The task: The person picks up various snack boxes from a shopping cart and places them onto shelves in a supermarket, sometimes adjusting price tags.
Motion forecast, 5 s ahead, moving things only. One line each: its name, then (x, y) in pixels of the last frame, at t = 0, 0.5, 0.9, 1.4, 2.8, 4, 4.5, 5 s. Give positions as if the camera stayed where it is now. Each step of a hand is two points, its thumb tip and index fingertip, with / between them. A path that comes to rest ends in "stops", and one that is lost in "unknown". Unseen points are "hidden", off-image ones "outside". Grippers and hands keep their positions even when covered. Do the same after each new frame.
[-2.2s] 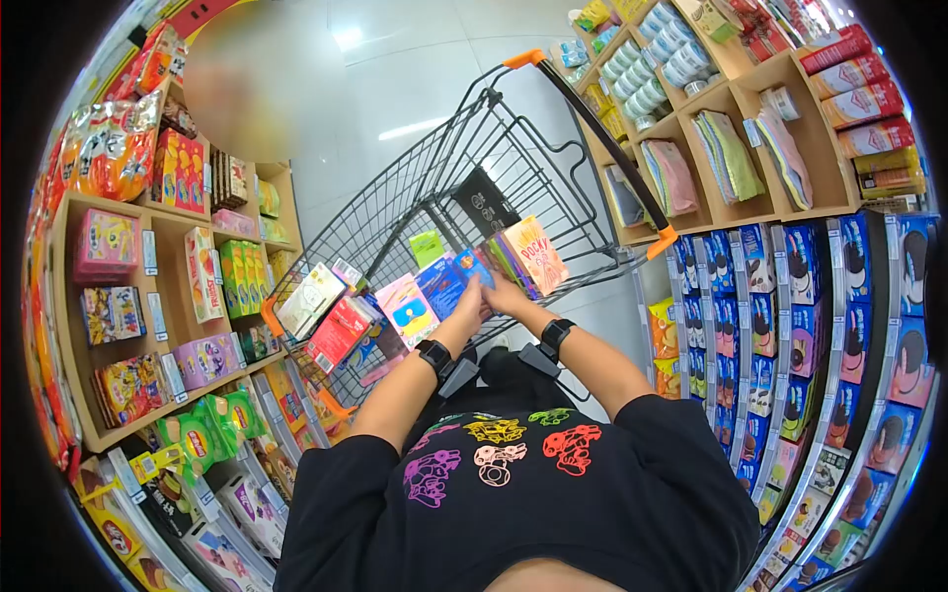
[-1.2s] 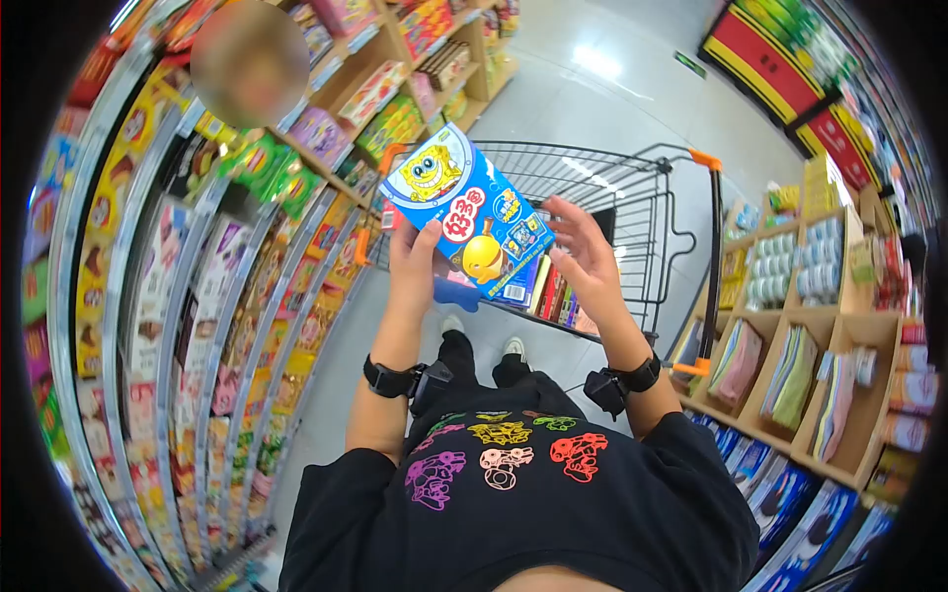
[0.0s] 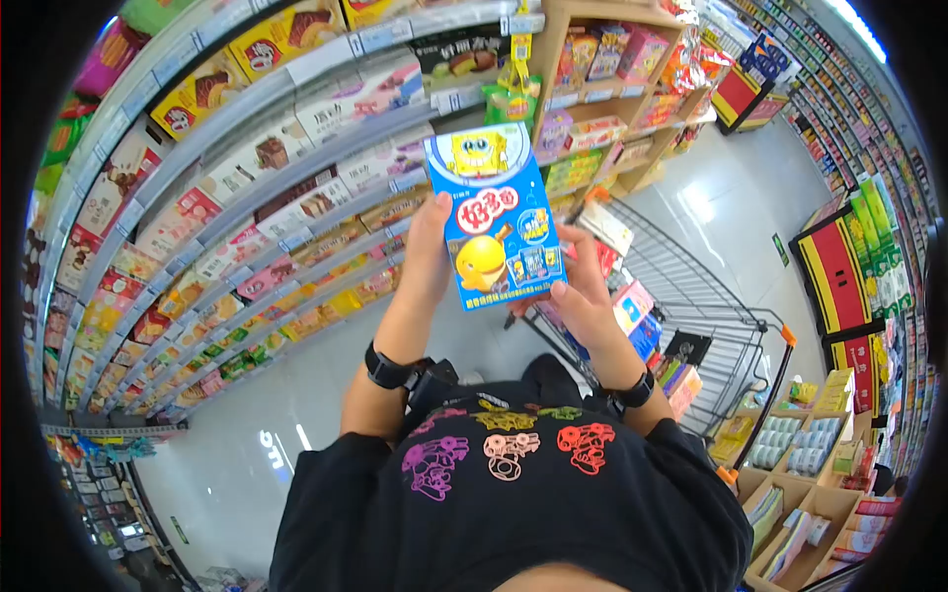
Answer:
blue SpongeBob snack box: (495, 216) (460, 174) (458, 162) (482, 187) (480, 155) outside outside outside
left hand: (440, 193)/(471, 193) (408, 163)/(439, 158) (397, 153)/(448, 147) (431, 162)/(475, 156) (456, 199)/(446, 152) outside outside outside
right hand: (550, 283)/(547, 227) (519, 232)/(514, 183) (527, 209)/(514, 169) (544, 190)/(511, 190) (499, 208)/(501, 165) outside outside outside

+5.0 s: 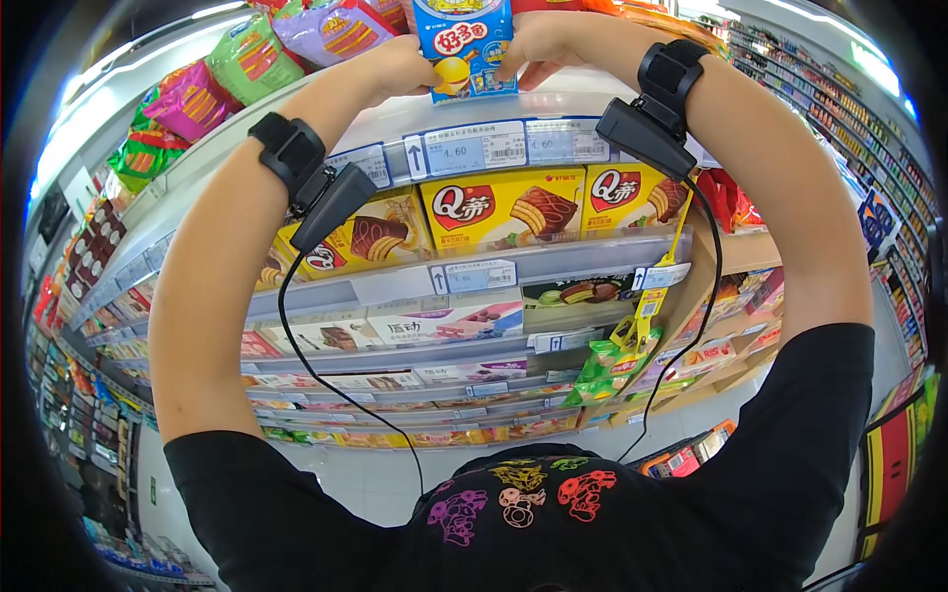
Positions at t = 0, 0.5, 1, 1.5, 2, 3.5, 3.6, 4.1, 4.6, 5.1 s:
pink Pretz box: (689, 553) (689, 553) (689, 553) (689, 553) (689, 553) (689, 544) (690, 545) (708, 554) outside outside
left hand: (442, 81)/(439, 62) (440, 73)/(440, 60) (436, 64)/(420, 55) (459, 161)/(442, 46) (613, 566)/(636, 556) (677, 553)/(678, 536) (677, 554)/(679, 538) (686, 571)/(695, 547) outside/(706, 574) outside
right hand: (499, 81)/(488, 65) (495, 80)/(484, 68) (545, 77)/(535, 68) (651, 129)/(660, 100) (648, 582)/(658, 574) (700, 579)/(707, 576) (692, 572)/(696, 566) (706, 554)/(696, 555) (730, 581)/(737, 563) outside

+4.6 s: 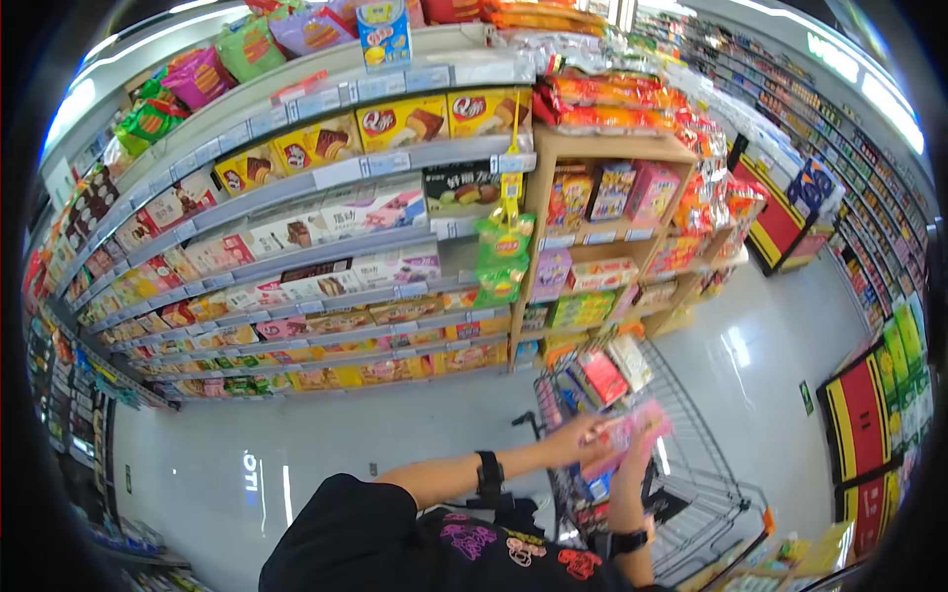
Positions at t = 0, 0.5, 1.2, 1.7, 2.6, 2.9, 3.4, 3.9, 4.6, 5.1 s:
pink Pretz box: (624, 440) (391, 409) (298, 376) (353, 309) (204, 263) (187, 272) (184, 276) (180, 275) (175, 279) (173, 279)
left hand: (606, 450)/(608, 420) (362, 411)/(391, 412) (279, 373)/(305, 374) (335, 321)/(361, 321) (206, 285)/(218, 275) (184, 284)/(202, 282) (181, 285)/(199, 282) (179, 290)/(196, 279) (176, 299)/(190, 286) (176, 303)/(188, 289)
right hand: (636, 426)/(643, 414) (435, 366)/(402, 360) (334, 327)/(306, 340) (380, 272)/(353, 290) (235, 256)/(229, 264) (215, 260)/(207, 269) (212, 265)/(202, 276) (207, 261)/(197, 271) (201, 267)/(193, 279) (197, 272)/(193, 280)

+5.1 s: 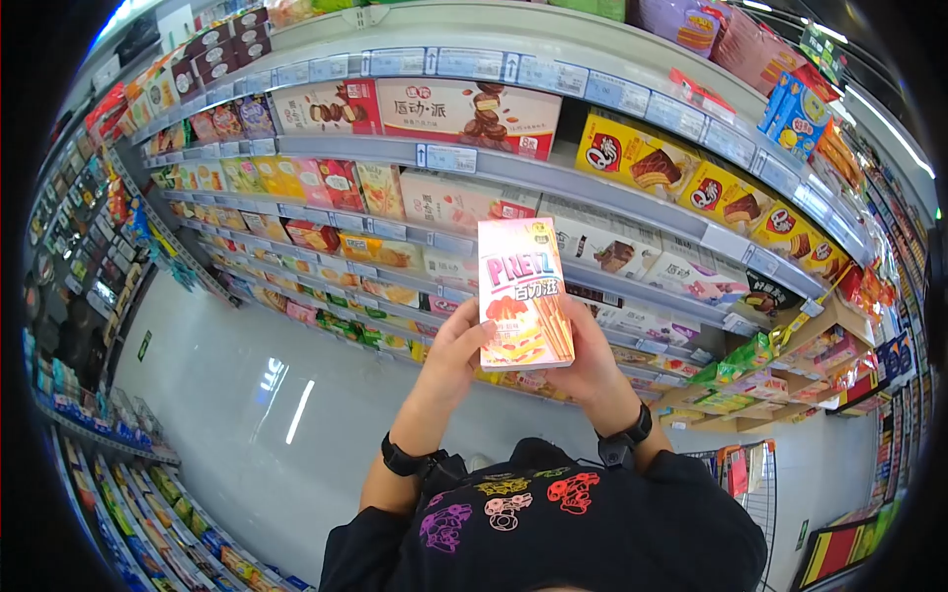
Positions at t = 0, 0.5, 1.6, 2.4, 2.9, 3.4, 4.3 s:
pink Pretz box: (523, 293) (541, 300) (549, 280) (543, 282) (598, 297) (669, 290) (733, 316)
left hand: (490, 325)/(501, 297) (519, 339)/(508, 290) (543, 344)/(522, 271) (516, 331)/(502, 275) (578, 380)/(580, 308) (628, 355)/(638, 328) (705, 378)/(717, 358)
right hand: (566, 295)/(524, 290) (551, 321)/(543, 297) (576, 319)/(580, 281) (566, 314)/(570, 279) (599, 340)/(569, 299) (705, 303)/(650, 281) (757, 332)/(714, 315)

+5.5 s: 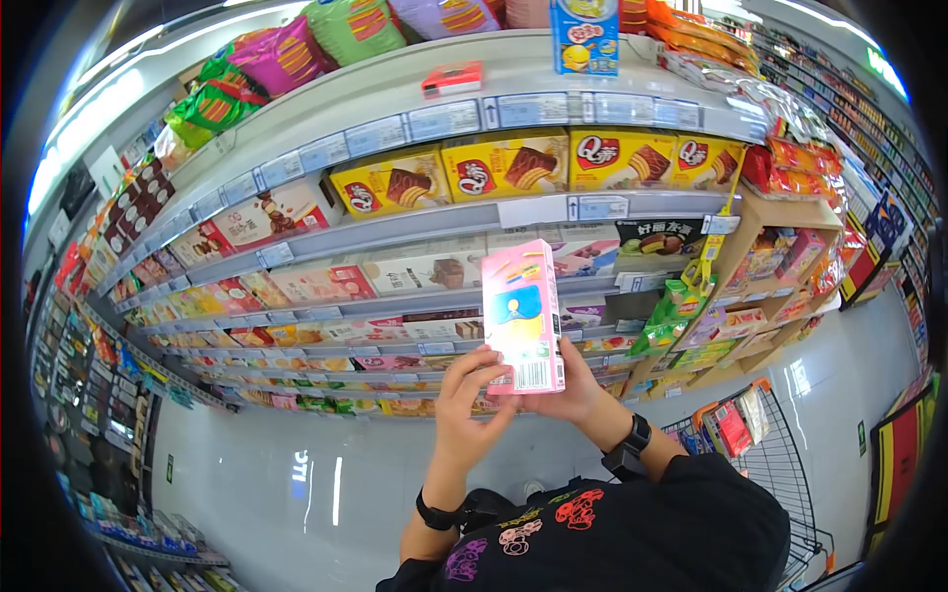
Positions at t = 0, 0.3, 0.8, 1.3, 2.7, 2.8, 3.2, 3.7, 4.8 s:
pink Pretz box: (521, 317) (483, 312) (387, 291) (337, 303) (276, 271) (261, 273) (228, 285) (211, 272) (182, 279)
left hand: (513, 397)/(505, 370) (476, 389)/(463, 361) (373, 364)/(362, 333) (319, 363)/(312, 335) (268, 327)/(257, 288) (252, 327)/(244, 289) (218, 335)/(209, 297) (204, 321)/(195, 288) (175, 319)/(170, 289)
right hand: (567, 331)/(501, 332) (528, 330)/(469, 329) (421, 314)/(381, 305) (358, 330)/(335, 312) (273, 299)/(284, 281) (257, 301)/(273, 280) (223, 313)/(241, 289) (204, 304)/(222, 279) (175, 314)/(197, 282)

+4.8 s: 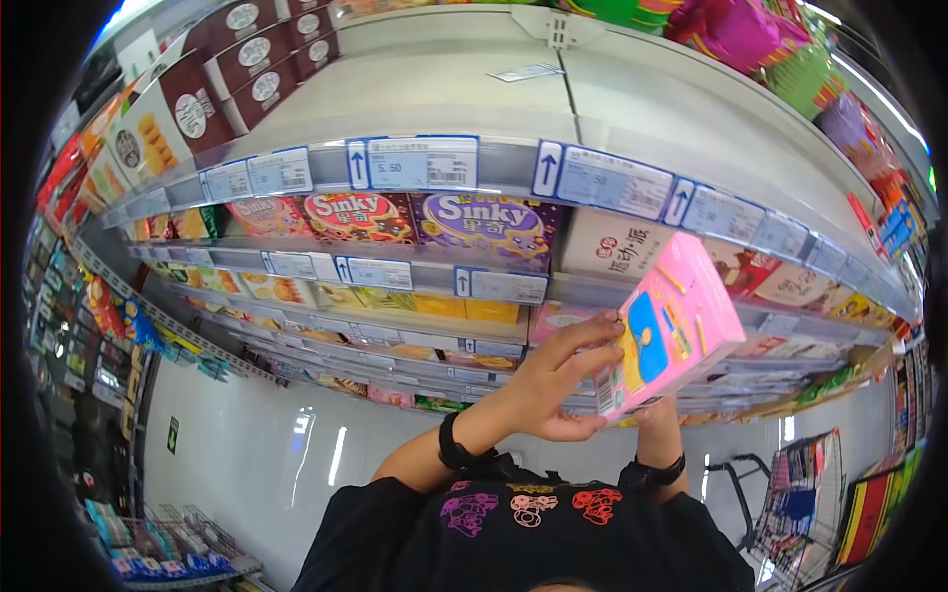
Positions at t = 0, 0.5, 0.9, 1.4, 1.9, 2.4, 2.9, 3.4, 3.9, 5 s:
pink Pretz box: (664, 329) (546, 310) (376, 382) outside (463, 16) (464, 48) (463, 62) (455, 59) (453, 59) (440, 65)
blue and white price tag: (527, 73) (527, 73) (527, 73) (527, 73) (527, 73) (527, 73) (527, 73) (535, 76) (537, 75) outside
left hand: (600, 418)/(620, 350) (526, 408)/(514, 329) (416, 391)/(433, 325) (382, 28)/(389, 6) (444, 46)/(455, 39) (441, 47)/(431, 27) (434, 85)/(455, 52) (440, 90)/(450, 63) (438, 91)/(447, 63) (435, 10)/(438, 12)
right hand: (633, 414)/(630, 322) (512, 417)/(538, 304) (423, 365)/(443, 253) (435, 4)/outside (478, 31)/(489, 35) (494, 51)/(490, 47) (515, 80)/(499, 62) (551, 82)/(523, 66) (548, 82)/(522, 63) outside

